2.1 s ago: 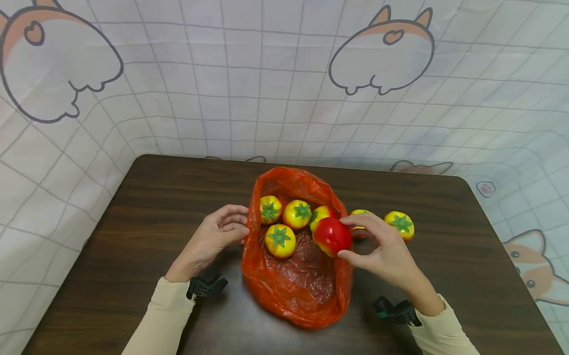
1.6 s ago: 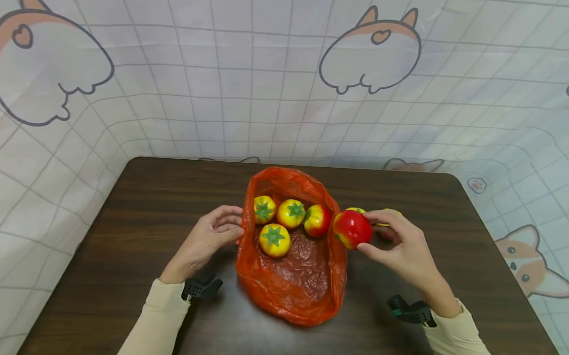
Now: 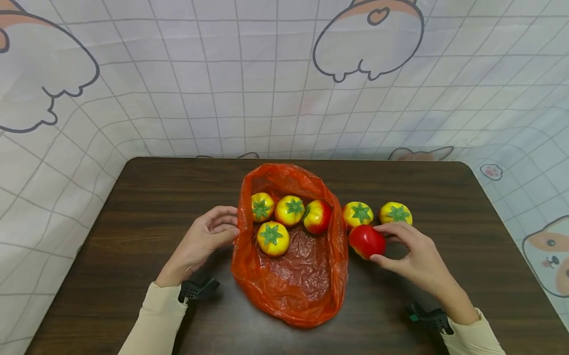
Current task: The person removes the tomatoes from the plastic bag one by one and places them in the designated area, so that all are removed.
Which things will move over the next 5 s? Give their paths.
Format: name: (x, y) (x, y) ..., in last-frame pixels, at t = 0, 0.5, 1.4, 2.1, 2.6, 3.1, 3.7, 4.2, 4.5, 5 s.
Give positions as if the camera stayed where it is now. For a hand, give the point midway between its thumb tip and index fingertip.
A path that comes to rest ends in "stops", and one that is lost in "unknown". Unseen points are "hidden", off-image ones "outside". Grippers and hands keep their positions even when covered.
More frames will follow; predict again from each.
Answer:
right hand: (368, 242) (366, 246) (368, 244) (374, 237) (369, 227) (355, 218) (328, 215) (309, 212) (297, 213) (287, 222)

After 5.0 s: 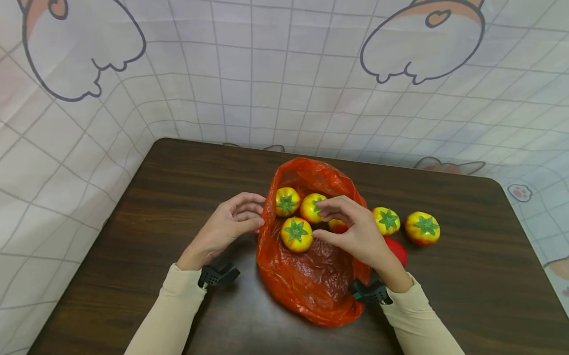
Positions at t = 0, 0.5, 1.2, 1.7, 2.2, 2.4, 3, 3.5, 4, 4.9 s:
right hand: (314, 219) (305, 231) (300, 235) (297, 236) (297, 236) (297, 237) (295, 240) (294, 241) (295, 241) (302, 235)

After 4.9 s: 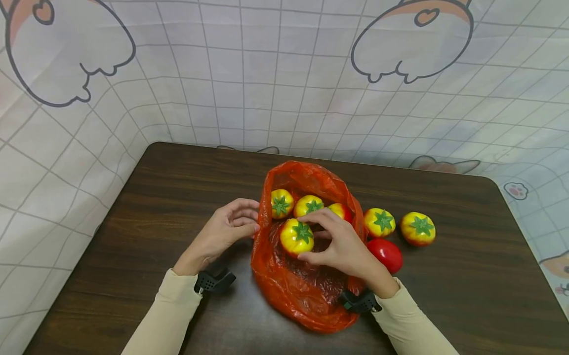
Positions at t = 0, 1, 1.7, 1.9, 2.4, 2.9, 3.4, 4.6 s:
yellow-red tomato with green top: (297, 238) (313, 225) (342, 223) (351, 222) (375, 225) (392, 233) (410, 239) (422, 259)
right hand: (297, 236) (315, 226) (346, 222) (354, 221) (374, 223) (392, 229) (408, 237) (419, 254)

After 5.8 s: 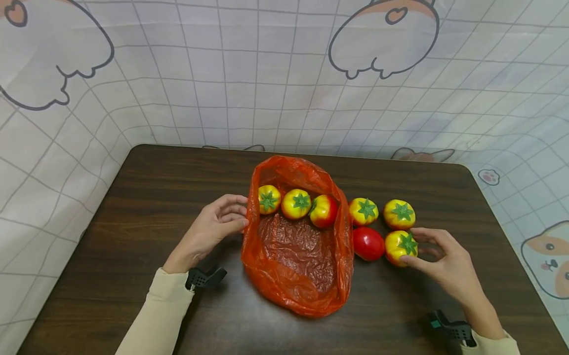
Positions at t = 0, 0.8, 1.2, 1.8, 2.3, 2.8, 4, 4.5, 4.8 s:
right hand: (400, 241) (387, 222) (363, 213) (335, 204) (323, 199) (319, 199) (314, 202) (315, 206) (314, 208)

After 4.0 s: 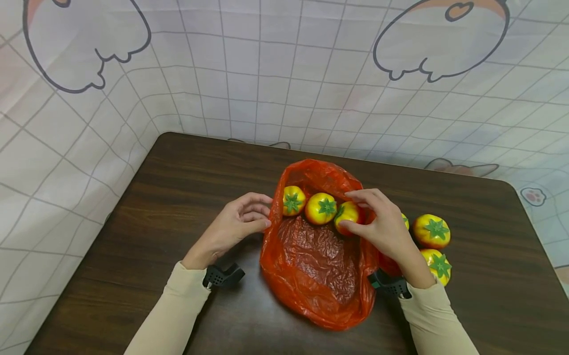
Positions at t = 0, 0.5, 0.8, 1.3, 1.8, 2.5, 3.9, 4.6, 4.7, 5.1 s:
yellow-red tomato with green top: (349, 218) (348, 220) (349, 223) (349, 221) (349, 216) (356, 215) (443, 227) (474, 241) (476, 245) (477, 251)
right hand: (340, 209) (340, 212) (339, 215) (342, 213) (345, 212) (354, 207) (438, 217) (466, 231) (468, 234) (470, 239)

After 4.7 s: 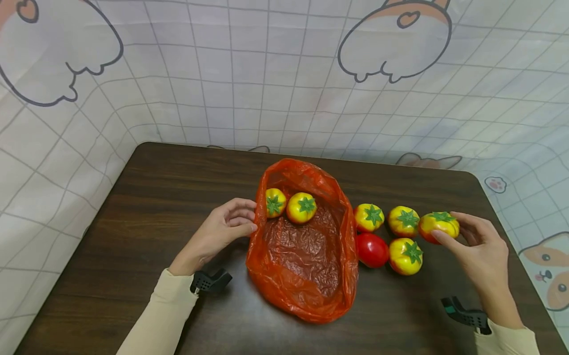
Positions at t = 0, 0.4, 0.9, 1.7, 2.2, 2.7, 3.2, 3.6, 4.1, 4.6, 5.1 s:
yellow-red tomato with green top: (438, 228) (440, 233) (437, 238) (433, 241) (433, 252) stops
right hand: (435, 220) (437, 225) (435, 229) (431, 229) (431, 225) (425, 217) (402, 208) (376, 202) (348, 193) (326, 193) (313, 193)

